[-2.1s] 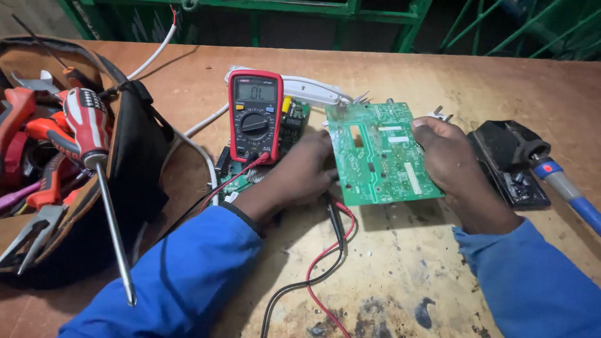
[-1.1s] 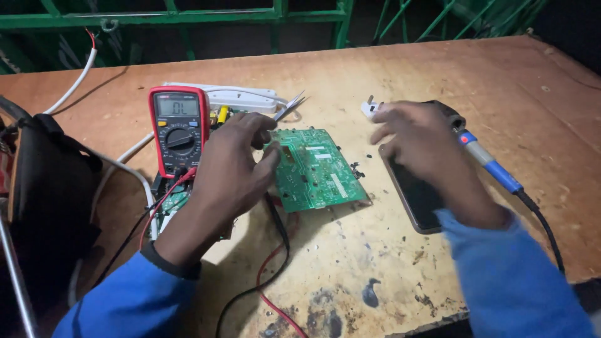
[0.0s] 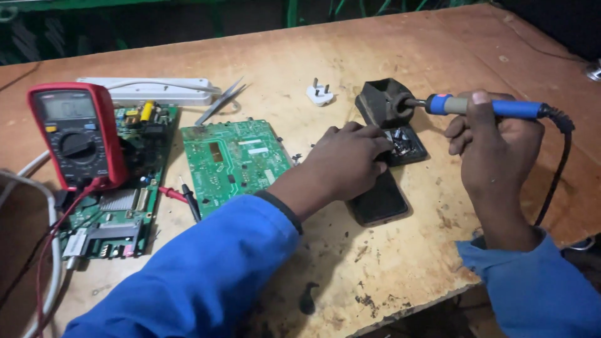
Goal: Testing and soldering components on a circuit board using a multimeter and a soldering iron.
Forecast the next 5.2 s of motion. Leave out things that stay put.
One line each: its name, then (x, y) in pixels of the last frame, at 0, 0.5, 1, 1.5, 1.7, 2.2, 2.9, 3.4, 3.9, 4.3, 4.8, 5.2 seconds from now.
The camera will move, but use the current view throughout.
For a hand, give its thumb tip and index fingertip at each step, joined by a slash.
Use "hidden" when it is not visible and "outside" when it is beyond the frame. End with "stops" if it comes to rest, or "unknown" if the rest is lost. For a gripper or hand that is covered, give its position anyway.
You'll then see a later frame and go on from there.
green circuit board with a rectangular slot: (237, 165) (237, 165) (237, 165) (237, 165) (237, 165) (233, 157) (223, 119) (229, 151) (205, 147) (201, 151) (203, 171) (208, 171)
blue and grey soldering iron: (457, 105) (475, 132) (489, 111) (452, 127) (451, 126) (454, 120) (453, 117) (271, 107) (282, 136) (292, 143) (307, 137) (332, 156)
left hand: (383, 166)/(392, 149) (390, 170)/(402, 145) (371, 181)/(360, 138) (385, 218)/(368, 139) (402, 223)/(381, 153) (249, 189)/(261, 157) (199, 132)/(212, 88) (225, 174)/(224, 127) (166, 154)/(158, 137) (200, 174)/(206, 146) (199, 177)/(206, 171) (201, 181)/(207, 178)
right hand: (475, 92)/(455, 101) (496, 127)/(483, 127) (470, 124)/(476, 109) (420, 154)/(440, 127) (421, 153)/(439, 128) (418, 148)/(439, 126) (418, 144)/(431, 126) (266, 149)/(256, 134) (244, 162)/(281, 184) (266, 169)/(279, 165) (311, 154)/(304, 164) (337, 145)/(312, 143)

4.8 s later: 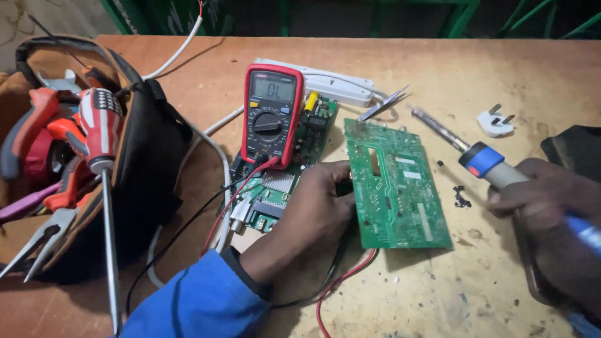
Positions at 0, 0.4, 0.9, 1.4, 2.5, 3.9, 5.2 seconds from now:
green circuit board with a rectangular slot: (394, 186) (396, 187) (395, 189) (403, 200) (413, 208) (405, 192) (406, 191)
blue and grey soldering iron: (503, 176) (506, 199) (505, 191) (508, 189) (516, 194) (496, 257) (502, 255)
left hand: (379, 188)/(387, 183) (376, 191)/(381, 190) (381, 199)/(387, 188) (381, 211)/(393, 197) (387, 216)/(376, 220) (386, 202)/(353, 205) (386, 200)/(349, 203)
right hand: (542, 207)/(497, 208) (542, 195)/(488, 180) (529, 177)/(478, 181) (531, 185)/(498, 178) (539, 196)/(511, 186) (501, 274)/(487, 239) (504, 278)/(499, 247)

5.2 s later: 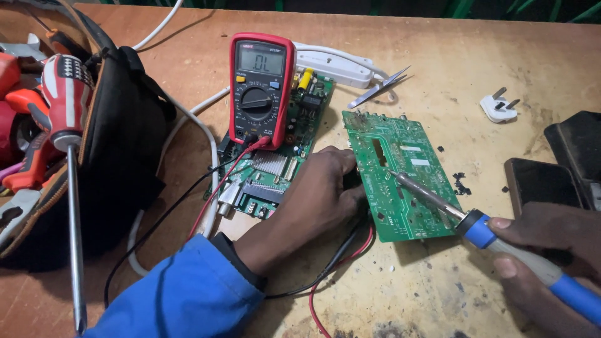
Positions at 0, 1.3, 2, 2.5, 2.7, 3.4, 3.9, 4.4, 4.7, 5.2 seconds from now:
blue and grey soldering iron: (500, 244) (499, 244) (498, 245) (497, 247) (494, 249) (489, 254) (498, 252) (495, 247) (495, 248) (491, 254)
left hand: (381, 186)/(342, 189) (380, 185)/(363, 187) (377, 187)/(367, 190) (349, 189)/(340, 189) (362, 186)/(339, 190) (346, 191)/(332, 192) (338, 191)/(331, 195) (346, 191)/(336, 195) (361, 189)/(341, 193) (365, 187)/(345, 194)
right hand: (500, 268)/(496, 236) (502, 261)/(498, 226) (500, 264)/(493, 228) (494, 273)/(492, 238) (492, 270)/(492, 244) (487, 267)/(486, 238) (500, 266)/(492, 235) (502, 260)/(492, 225) (503, 263)/(492, 227) (495, 265)/(488, 241)

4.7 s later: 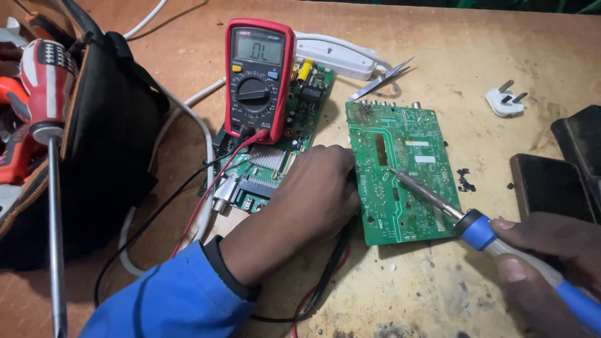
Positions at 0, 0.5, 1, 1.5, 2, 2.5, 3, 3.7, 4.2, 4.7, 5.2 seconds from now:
green circuit board with a rectangular slot: (402, 174) (403, 174) (409, 168) (407, 169) (407, 165) (408, 165) (407, 165) (406, 163) (408, 165) stops
blue and grey soldering iron: (497, 246) (493, 252) (494, 253) (483, 259) (492, 251) (493, 249) (492, 248) (498, 240) stops
left hand: (360, 185)/(339, 189) (364, 183)/(343, 189) (387, 180)/(353, 191) (380, 179)/(352, 188) (379, 179)/(374, 181) (375, 180)/(370, 184) (366, 180)/(352, 190) stops
right hand: (505, 262)/(494, 225) (497, 264)/(490, 239) (502, 263)/(499, 233) (480, 267)/(485, 242) (494, 258)/(499, 232) (495, 257)/(497, 233) (496, 254)/(498, 228) (508, 250)/(503, 222) (507, 250)/(502, 223) (510, 270)/(502, 237) (508, 247)/(502, 226)

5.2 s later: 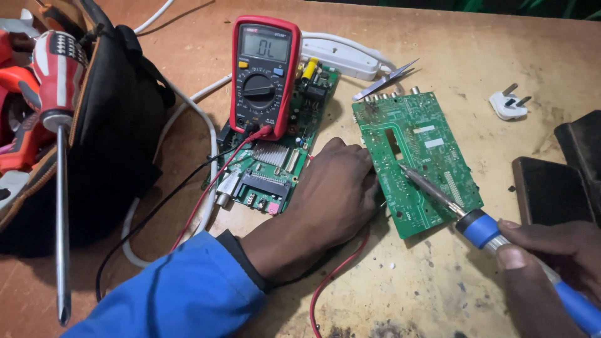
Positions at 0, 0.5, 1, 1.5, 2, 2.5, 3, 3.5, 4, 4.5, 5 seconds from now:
green circuit board with a rectangular slot: (417, 164) (414, 164) (416, 157) (417, 159) (420, 174) (415, 169) (415, 170) (412, 171) (410, 172) (408, 173) (402, 178)
blue and grey soldering iron: (498, 244) (506, 241) (517, 243) (535, 224) (559, 240) (554, 237) stops
left hand: (366, 180)/(358, 189) (371, 179)/(359, 189) (368, 192)/(363, 180) (386, 164)/(378, 173) (401, 151)/(379, 159) (385, 153)/(386, 156) (386, 157)/(373, 167) (386, 155)/(374, 171) (382, 159)/(368, 178) (377, 158)/(365, 181) (376, 158)/(364, 185)
right hand: (511, 249)/(504, 228) (518, 244)/(509, 230) (535, 245)/(523, 226) (563, 222)/(533, 204) (600, 237)/(551, 219) outside/(560, 217) (600, 235)/(556, 210) (600, 231)/(564, 212) outside/(555, 206) (599, 231)/(558, 204) (554, 208)/(575, 283)

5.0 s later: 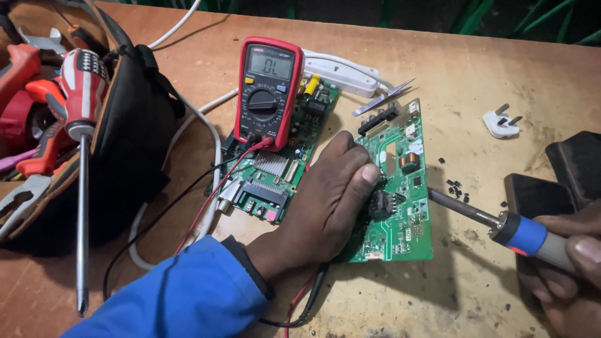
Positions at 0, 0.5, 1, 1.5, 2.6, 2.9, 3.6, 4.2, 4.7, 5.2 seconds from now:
green circuit board with a rectangular slot: (394, 186) (388, 187) (381, 182) (374, 183) (388, 176) (393, 191) (400, 201) (399, 201) (402, 205) (401, 200)
blue and grey soldering iron: (547, 245) (554, 239) (546, 235) (555, 237) (520, 244) (517, 246) (527, 217) (525, 211) (532, 222) (536, 271)
left hand: (370, 167)/(360, 192) (366, 163)/(355, 194) (358, 150)/(381, 174) (356, 136)/(334, 179) (360, 148)/(379, 168) (354, 179)/(378, 187) (371, 204)/(378, 208) (367, 205)/(380, 210) (375, 202)/(393, 207) (360, 206)/(360, 202)
right hand: (545, 221)/(566, 294) (577, 232)/(539, 217) (577, 232)/(544, 220) (519, 209)/(527, 263) (542, 247)/(522, 218) (549, 246)/(518, 221) (546, 207)/(513, 201) (540, 195)/(513, 201) (547, 211)/(528, 208) (543, 271)/(533, 278)

